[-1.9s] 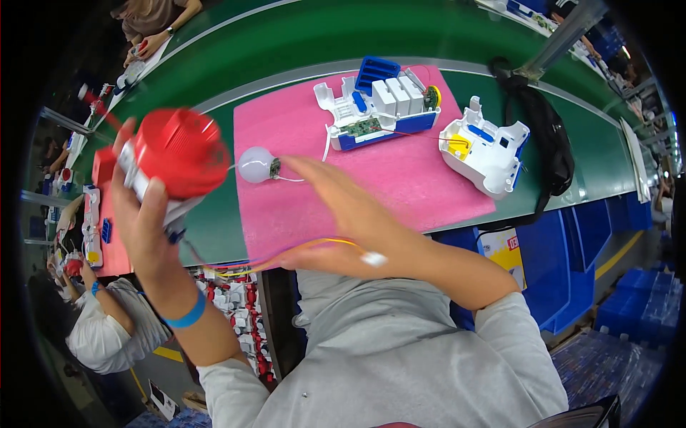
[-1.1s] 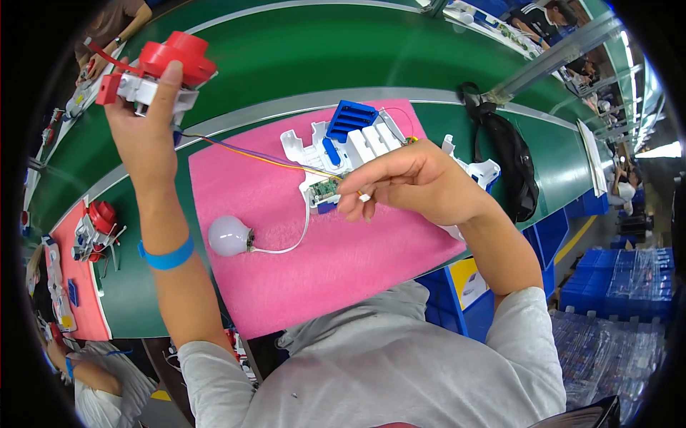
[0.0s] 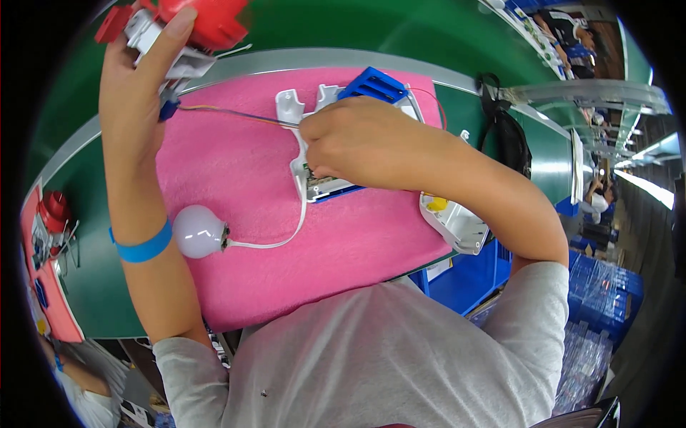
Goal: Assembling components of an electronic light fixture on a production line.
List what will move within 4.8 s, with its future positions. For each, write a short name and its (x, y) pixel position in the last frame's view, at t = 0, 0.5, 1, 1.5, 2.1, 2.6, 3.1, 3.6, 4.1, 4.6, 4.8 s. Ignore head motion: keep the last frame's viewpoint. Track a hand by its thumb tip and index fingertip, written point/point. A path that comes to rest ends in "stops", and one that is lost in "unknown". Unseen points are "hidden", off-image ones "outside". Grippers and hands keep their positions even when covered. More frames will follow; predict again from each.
red and white nozzle motor assembly: (182, 30) (189, 39) (202, 39) (202, 47) (211, 35) (224, 50) (209, 38) (243, 49) (306, 22) (198, 20) (199, 22)
left hand: (168, 25)/(157, 13) (195, 36)/(175, 19) (206, 42)/(180, 9) (213, 59)/(178, 18) (236, 43)/(183, 2) (250, 74)/(205, 15) (233, 59)/(186, 6) (274, 103)/outside (285, 106)/outside (203, 56)/(213, 5) (198, 60)/(214, 6)
right hand: (323, 169)/(333, 159) (338, 172)/(337, 166) (318, 167)/(322, 162) (318, 180)/(326, 174) (323, 179)/(327, 175) (318, 165)/(317, 164) (304, 159)/(301, 154) (301, 121)/outside (281, 18)/(326, 3) outside (404, 6)/outside

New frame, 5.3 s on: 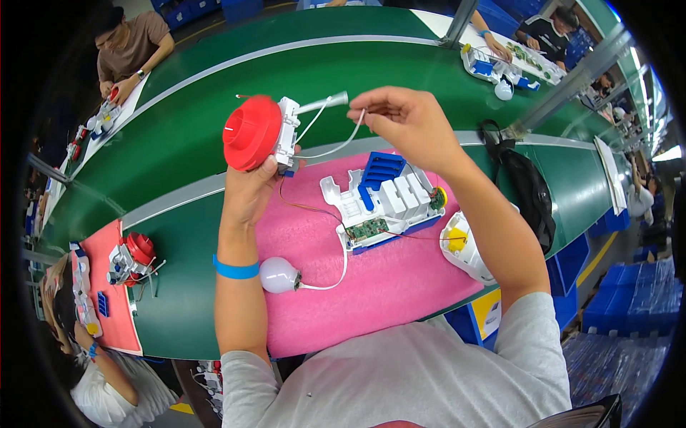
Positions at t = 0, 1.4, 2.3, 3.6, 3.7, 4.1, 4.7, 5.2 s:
red and white nozzle motor assembly: (263, 134) (303, 141) (331, 175) (327, 183) (333, 177) (334, 172) (336, 178) (340, 175)
left hand: (272, 157)/(270, 124) (287, 160)/(298, 141) (324, 210)/(316, 155) (318, 225)/(324, 156) (319, 219)/(316, 158) (327, 207)/(320, 155) (325, 220)/(325, 155) (333, 210)/(329, 146)
right hand: (364, 120)/(352, 107) (347, 204)/(327, 194) (366, 217)/(362, 218) (364, 216)/(358, 215) (369, 213)/(359, 209) (369, 219)/(363, 211) (375, 220)/(368, 223) (367, 215)/(365, 211)

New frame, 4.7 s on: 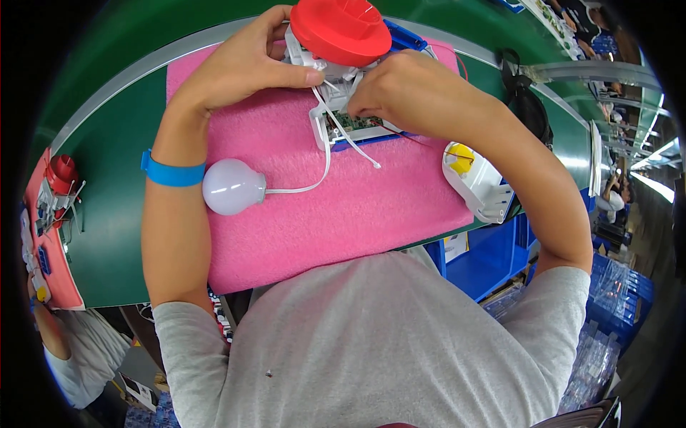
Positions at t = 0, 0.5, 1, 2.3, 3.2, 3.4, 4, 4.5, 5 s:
left hand: (305, 96)/(327, 6) (322, 81)/outside (331, 70)/(332, 1) (318, 70)/(313, 18) (314, 74)/(309, 18) (315, 77)/(313, 20) (322, 75)/(314, 17) (321, 89)/(320, 30) (319, 74)/(314, 17)
right hand: (370, 111)/(360, 113) (359, 103)/(357, 96) (361, 100)/(358, 97) (388, 141)/(371, 137) (366, 100)/(346, 86) (377, 69)/(359, 53) (378, 134)/(323, 111) (364, 119)/(352, 117) (365, 117)/(367, 108)

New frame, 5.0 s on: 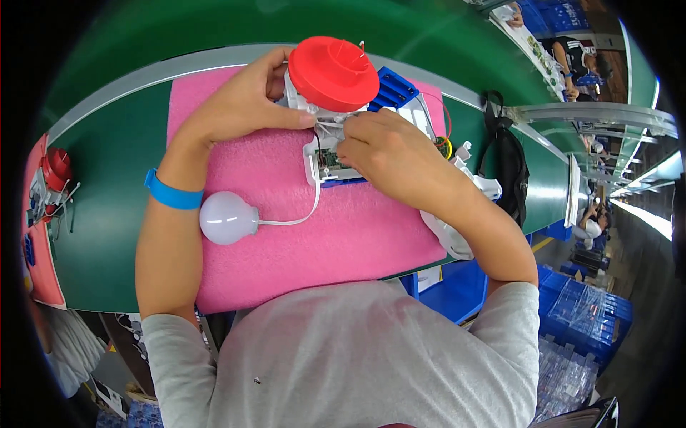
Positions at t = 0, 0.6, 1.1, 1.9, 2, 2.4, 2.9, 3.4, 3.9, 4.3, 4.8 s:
red and white nozzle motor assembly: (330, 80) (313, 84) (302, 82) (328, 117) (324, 114) (335, 101) (339, 113) (320, 109) (318, 99) (323, 99) (325, 101)
left hand: (311, 120)/(311, 57) (297, 126)/(298, 57) (287, 124)/(288, 55) (297, 149)/(316, 72) (295, 134)/(325, 61) (321, 153)/(346, 43) (331, 151)/(344, 67) (318, 154)/(328, 69) (315, 148)/(323, 62) (322, 144)/(326, 59) (321, 143)/(330, 56)
right hand: (349, 162)/(352, 155) (340, 172)/(341, 165) (329, 176)/(332, 173) (378, 83)/(367, 50) (365, 78)/(350, 56) (373, 78)/(370, 64) (400, 166)/(398, 154) (364, 175)/(358, 166) (356, 187)/(354, 183) (371, 165)/(360, 159) (356, 165)/(352, 149)

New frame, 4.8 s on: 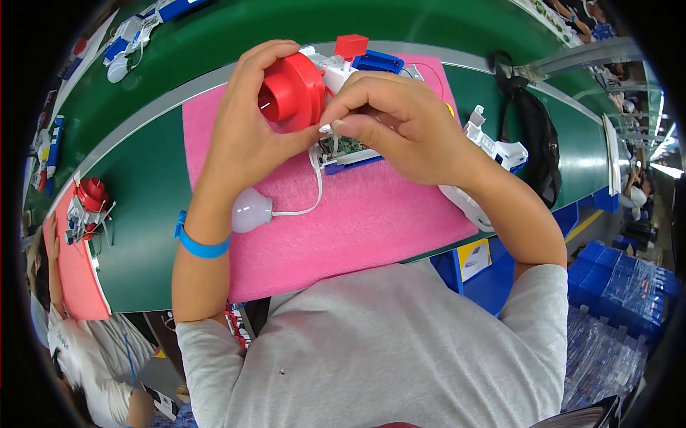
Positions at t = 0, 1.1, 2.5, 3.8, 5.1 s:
red and white nozzle motor assembly: (307, 87) (312, 96) (323, 105) (301, 110) (301, 101)
white and blue housing with circuit board: (370, 120) (370, 120) (370, 120) (370, 120) (384, 107)
left hand: (316, 126)/(297, 47) (306, 126)/(312, 59) (304, 135)/(324, 74) (295, 157)/(273, 63) (332, 131)/(331, 126)
right hand: (339, 135)/(330, 121) (351, 145)/(346, 141) (401, 364)/(380, 368) (511, 198)/(515, 188) unknown

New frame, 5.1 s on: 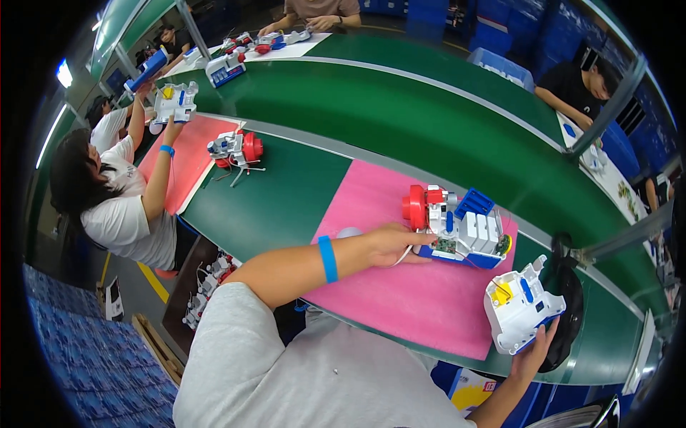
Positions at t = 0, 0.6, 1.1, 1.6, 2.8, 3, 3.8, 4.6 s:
red and white nozzle motor assembly: (427, 209) (383, 104) (407, 71) (445, 94) (421, 87) stops
white and blue housing with circuit board: (472, 235) (432, 102) (446, 84) (476, 108) (452, 100) stops
white and blue shell with yellow part: hidden (505, 170) (496, 145) (519, 163) (502, 148) stops
white light bulb on a wire: (349, 233) (358, 208) (375, 147) hidden (371, 109) stops
left hand: (434, 237)/(434, 235) (401, 120)/(402, 120) (419, 89)/(417, 89) (449, 106)/(443, 112) (466, 209)/(472, 188) (471, 211)/(475, 198) (464, 215)/(468, 202) (463, 193)/(468, 185)

